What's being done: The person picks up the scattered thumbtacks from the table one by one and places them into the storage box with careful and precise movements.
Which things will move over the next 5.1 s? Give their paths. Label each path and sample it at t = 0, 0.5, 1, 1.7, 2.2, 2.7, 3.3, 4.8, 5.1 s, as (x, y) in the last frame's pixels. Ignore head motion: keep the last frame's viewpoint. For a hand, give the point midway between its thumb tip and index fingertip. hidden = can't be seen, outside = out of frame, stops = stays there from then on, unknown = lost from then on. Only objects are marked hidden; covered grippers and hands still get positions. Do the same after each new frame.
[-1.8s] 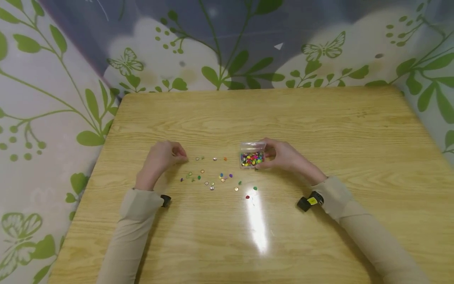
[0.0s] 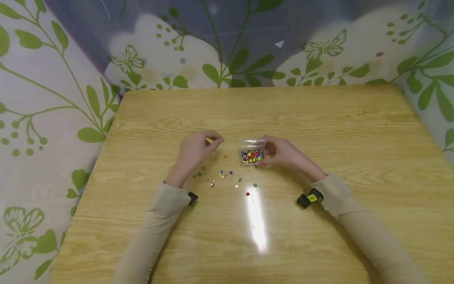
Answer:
silver thumbtack: (198, 156) (198, 156) (208, 152) (241, 153) hidden hidden hidden hidden hidden
light green thumbtack: (203, 155) (203, 155) hidden hidden hidden hidden (204, 155) (242, 155) (246, 154)
left hand: (224, 142) (199, 155) (208, 150) (239, 155) (246, 154) (223, 142) (206, 153) (241, 155) (246, 154)

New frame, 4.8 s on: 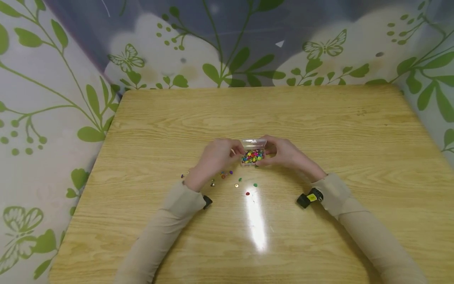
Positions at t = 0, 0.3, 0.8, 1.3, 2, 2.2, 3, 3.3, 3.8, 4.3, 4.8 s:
dark blue thumbtack: (182, 176) (182, 176) (182, 176) (182, 176) (185, 171) (192, 160) (240, 150) (245, 154) hidden hidden hidden
left hand: (241, 155) (246, 154) (214, 148) (189, 168) (187, 168) (193, 160) (240, 151) (245, 155) (238, 148) (205, 155) (192, 168)

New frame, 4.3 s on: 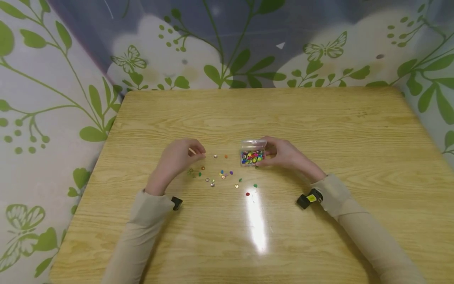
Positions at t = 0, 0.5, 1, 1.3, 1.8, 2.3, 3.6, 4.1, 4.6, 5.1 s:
yellowish metallic thumbtack: (192, 170) (191, 169) (192, 168) (196, 161) (223, 156) (246, 151) hidden hidden hidden hidden
pale metallic thumbtack: (189, 173) hidden hidden hidden hidden hidden hidden (189, 172) (191, 166) (205, 154)
left hand: (206, 155) (193, 168) (193, 166) (197, 159) (224, 156) (246, 151) (200, 155) (191, 170) (192, 165) (206, 154)

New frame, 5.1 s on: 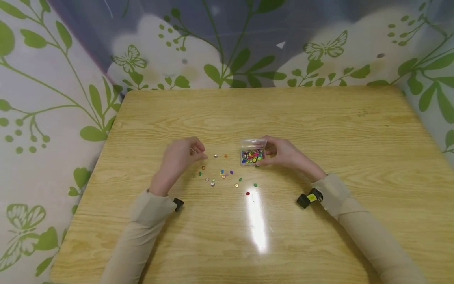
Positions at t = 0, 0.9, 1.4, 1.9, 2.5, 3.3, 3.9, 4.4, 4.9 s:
pale metallic thumbtack: (205, 154) (250, 149) hidden hidden hidden hidden hidden hidden hidden
shiny silver thumbtack: (215, 156) (215, 156) (215, 156) (215, 156) (213, 153) (242, 154) hidden hidden hidden
left hand: (206, 154) (249, 149) (239, 144) (218, 149) (213, 150) (242, 156) (243, 149) (228, 151) (228, 153)

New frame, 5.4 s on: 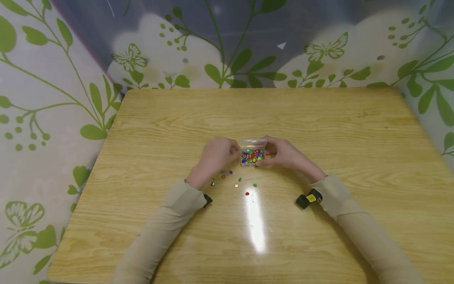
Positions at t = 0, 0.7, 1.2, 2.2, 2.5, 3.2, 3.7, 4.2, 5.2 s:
gold metallic thumbtack: hidden hidden (203, 168) (237, 154) (246, 151) hidden hidden hidden hidden
green thumbtack: (199, 173) (199, 173) (199, 173) (199, 173) (199, 173) (199, 173) (200, 172) (211, 162) (248, 155)
left hand: (240, 153) (229, 147) (205, 166) (238, 156) (246, 152) (216, 152) (203, 171) (211, 162) (247, 153)

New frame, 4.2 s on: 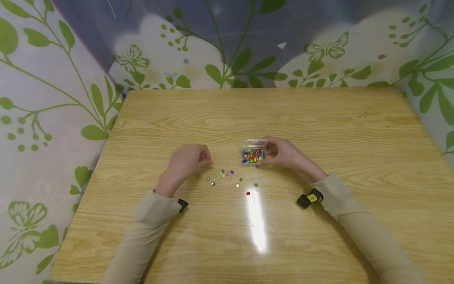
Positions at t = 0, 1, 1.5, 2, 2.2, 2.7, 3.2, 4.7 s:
green thumbtack: (211, 162) (248, 154) hidden hidden hidden hidden hidden hidden
olive green thumbtack: (195, 175) (195, 175) (195, 175) (195, 175) (196, 174) (208, 163) (237, 154) hidden
left hand: (211, 162) (248, 153) (227, 152) (201, 168) (199, 173) (209, 162) (235, 155) (224, 168)

